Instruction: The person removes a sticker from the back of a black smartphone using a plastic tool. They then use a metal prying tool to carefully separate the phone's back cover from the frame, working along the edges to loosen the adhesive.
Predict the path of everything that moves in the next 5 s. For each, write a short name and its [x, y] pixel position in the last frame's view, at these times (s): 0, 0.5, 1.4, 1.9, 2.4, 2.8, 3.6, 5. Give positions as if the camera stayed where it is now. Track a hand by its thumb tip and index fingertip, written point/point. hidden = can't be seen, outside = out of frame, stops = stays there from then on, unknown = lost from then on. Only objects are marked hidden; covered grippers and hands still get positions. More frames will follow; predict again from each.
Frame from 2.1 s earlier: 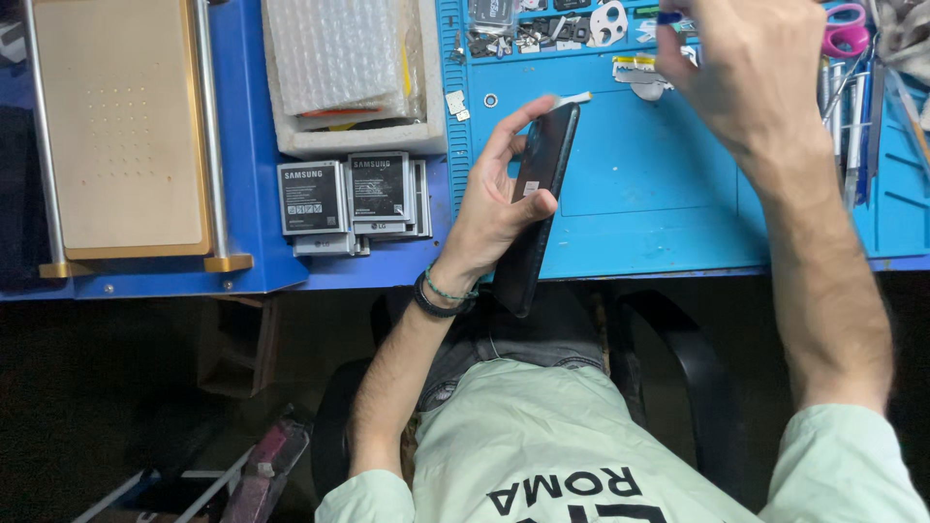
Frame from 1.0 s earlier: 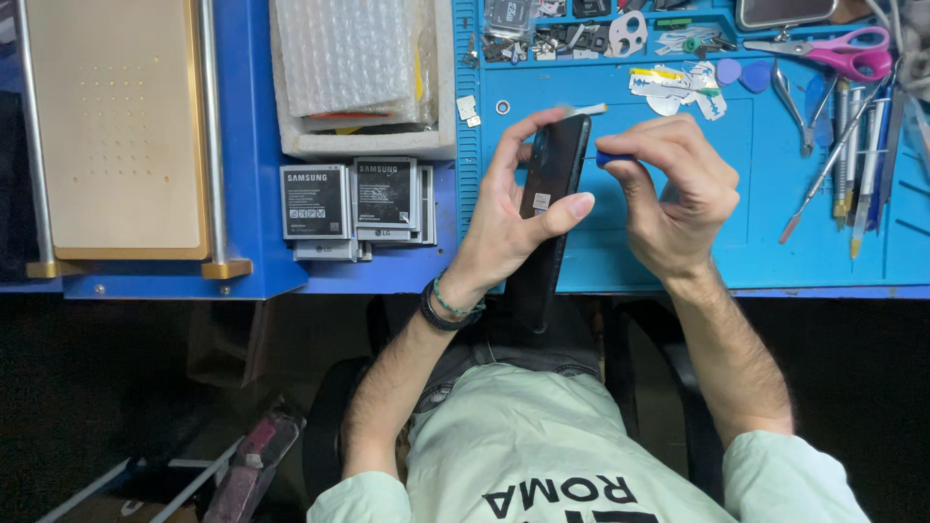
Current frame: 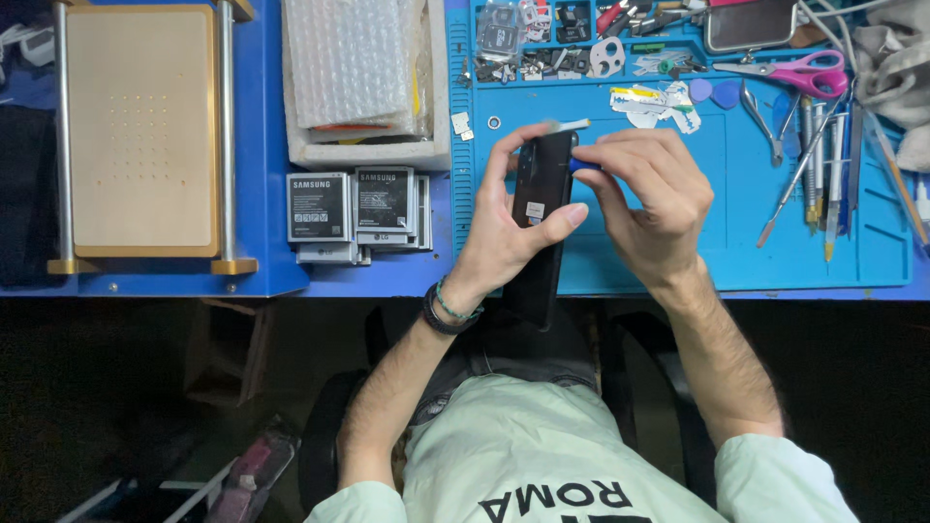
blue-handled SIM ejector pin: [581, 164] [592, 164] [592, 169] [587, 169] [584, 163] [592, 161] hidden [719, 136]
left hand: [580, 208]/[541, 125] [574, 205]/[535, 127] [583, 210]/[530, 126] [584, 213]/[532, 133] [583, 211]/[533, 134] [588, 210]/[533, 130] [598, 210]/[535, 132] [611, 215]/[544, 132]
right hand: [577, 164]/[579, 149] [588, 158]/[588, 151] [596, 169]/[595, 161] [594, 170]/[592, 165] [585, 163]/[589, 162] [594, 158]/[596, 159] [602, 149]/[593, 149] [599, 157]/[605, 174]

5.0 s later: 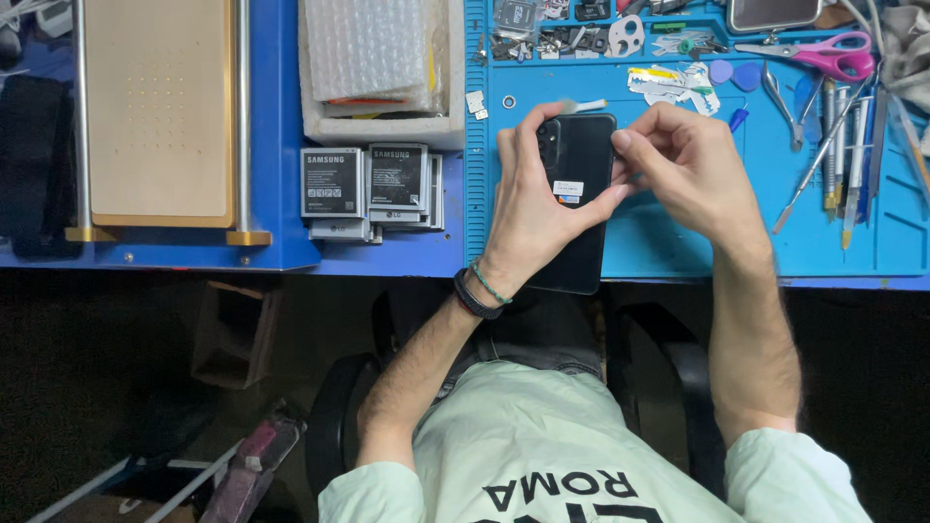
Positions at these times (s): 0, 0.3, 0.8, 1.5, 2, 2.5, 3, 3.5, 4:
black smartphone: [571, 203] [571, 203] [572, 204] [543, 196] [542, 196] [537, 198] [533, 200] [548, 204] [551, 199]
SIM card tray: hidden [625, 138] [622, 140] [597, 85] [598, 81] [567, 74] [551, 84] stops
small white-handled brush: [583, 106] [583, 106] [583, 106] [583, 106] [583, 106] [583, 106] [577, 105] [792, 42] [799, 91]
left hand: [628, 193]/[562, 107] [622, 194]/[561, 111] [623, 193]/[560, 110] [580, 173]/[527, 105] [577, 169]/[525, 104] [568, 170]/[521, 105] [562, 173]/[521, 108] [587, 184]/[534, 111] [594, 181]/[535, 105]
right hand: [616, 136]/[621, 153] [632, 137]/[636, 151] [626, 139]/[629, 153] [615, 91]/[611, 88] [616, 87]/[617, 83] [591, 61]/[587, 66] [571, 110]/[577, 83] [767, 53]/[787, 44] [645, 133]/[648, 115]

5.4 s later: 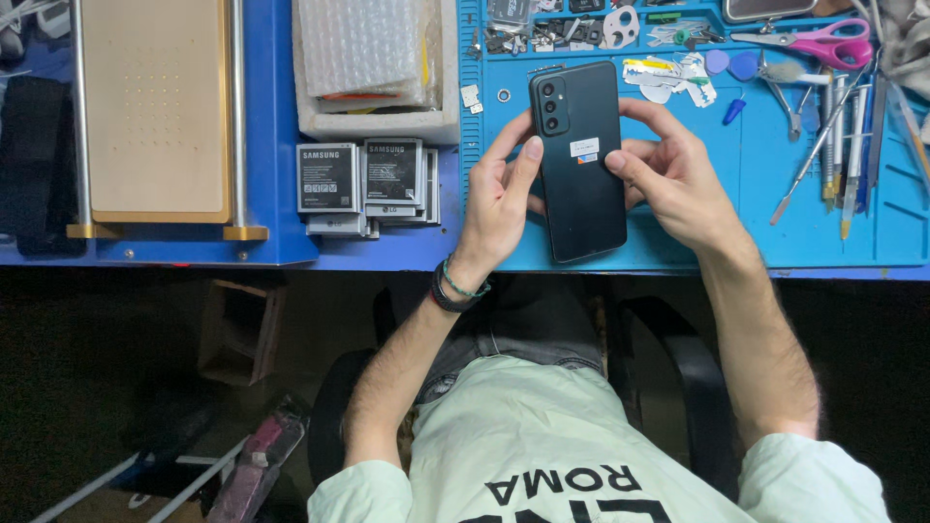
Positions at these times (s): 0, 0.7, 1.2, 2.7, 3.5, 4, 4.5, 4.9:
black smartphone: [580, 161] [574, 185] [579, 205] [594, 167] [610, 156] stops
razor blade with yellow and white wrapping: [651, 68] [651, 68] [651, 68] [678, 138] [665, 137] [647, 110] stops
left hand: [532, 146]/[544, 113] [566, 190]/[532, 119] [583, 214]/[528, 132] [605, 145]/[549, 103] [596, 121]/[566, 112] [601, 124]/[562, 120] [605, 126]/[560, 120] [609, 124]/[573, 108]
right hand: [609, 156]/[606, 106] [609, 204]/[614, 136] [604, 234]/[614, 157] [666, 142]/[685, 130] [668, 135]/[677, 126] [648, 108]/[652, 108] stops

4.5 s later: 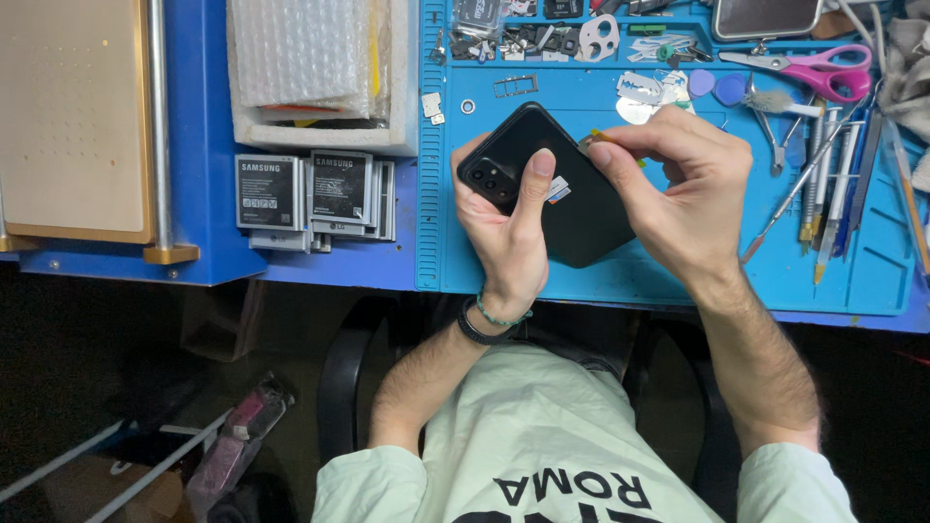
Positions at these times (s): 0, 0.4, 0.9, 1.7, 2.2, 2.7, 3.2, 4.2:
black smartphone: [551, 186] [551, 188] [547, 195] [540, 197] [543, 200] [557, 198] [555, 200] [557, 206]
razor blade with yellow and white wrapping: [597, 138] [597, 142] [582, 141] [572, 146] [573, 152] [586, 145] [596, 139] [602, 152]
left hand: [544, 159]/[504, 143] [547, 158]/[514, 133] [451, 154]/[539, 119] [451, 162]/[521, 125] [453, 163]/[523, 129] [467, 153]/[522, 120] [460, 140]/[522, 145] [453, 143]/[513, 153]
right hand: [594, 138]/[600, 142] [596, 139]/[597, 140] [574, 141]/[579, 141] [563, 150]/[568, 151] [565, 154]/[573, 156] [578, 146]/[588, 146] [575, 139]/[583, 145] [573, 151]/[582, 160]

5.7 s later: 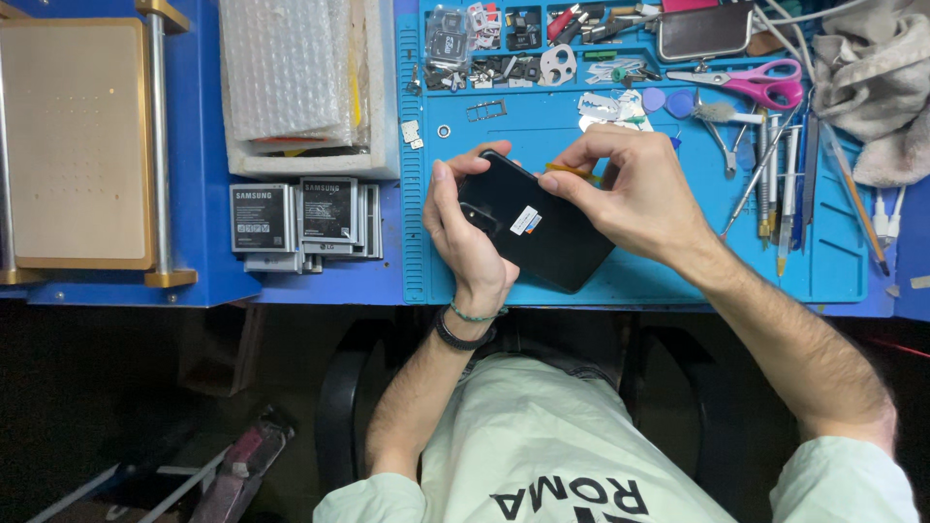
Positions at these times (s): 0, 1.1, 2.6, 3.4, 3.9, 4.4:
left hand: [436, 164]/[486, 169] [444, 163]/[494, 167] [443, 166]/[491, 172] [446, 165]/[493, 172] [456, 161]/[501, 168] [447, 165]/[494, 171]

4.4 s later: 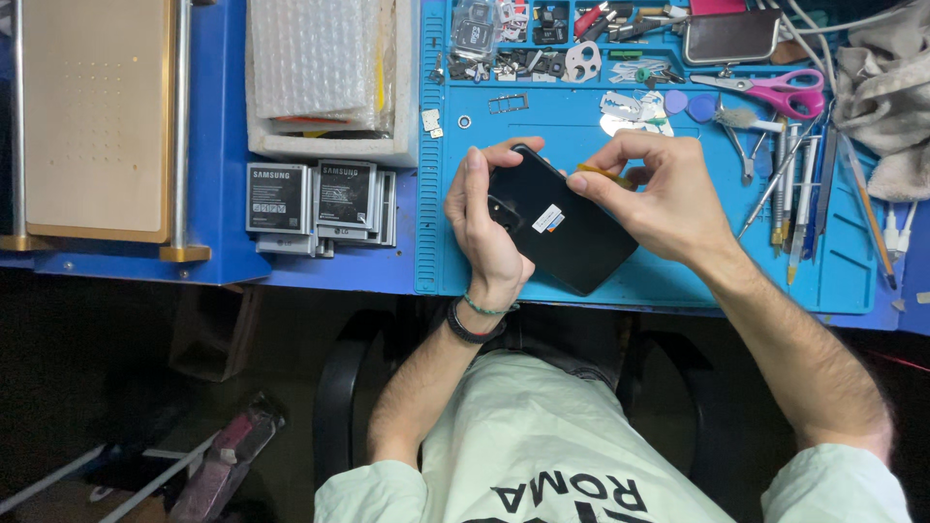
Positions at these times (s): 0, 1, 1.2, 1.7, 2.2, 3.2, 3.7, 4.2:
black smartphone: [558, 219] [556, 220] [548, 220] [556, 220] [561, 220] [556, 216] [596, 205] [607, 217]
razor blade with yellow and white wrapping: [596, 171] [584, 158] [591, 173] [580, 157] [584, 158] [607, 185] hidden hidden
left hand: [470, 155]/[517, 164] [476, 151]/[519, 162] [466, 154]/[510, 162] [476, 154]/[519, 163] [474, 153]/[518, 162] [458, 157]/[508, 151] [563, 210]/[555, 143] [579, 254]/[559, 172]
right hand: [570, 180]/[577, 173] [557, 163]/[566, 157] [567, 178]/[575, 171] [556, 161]/[562, 155] [559, 165]/[565, 158] [590, 198]/[597, 190] [605, 218]/[612, 215] [627, 185]/[639, 189]

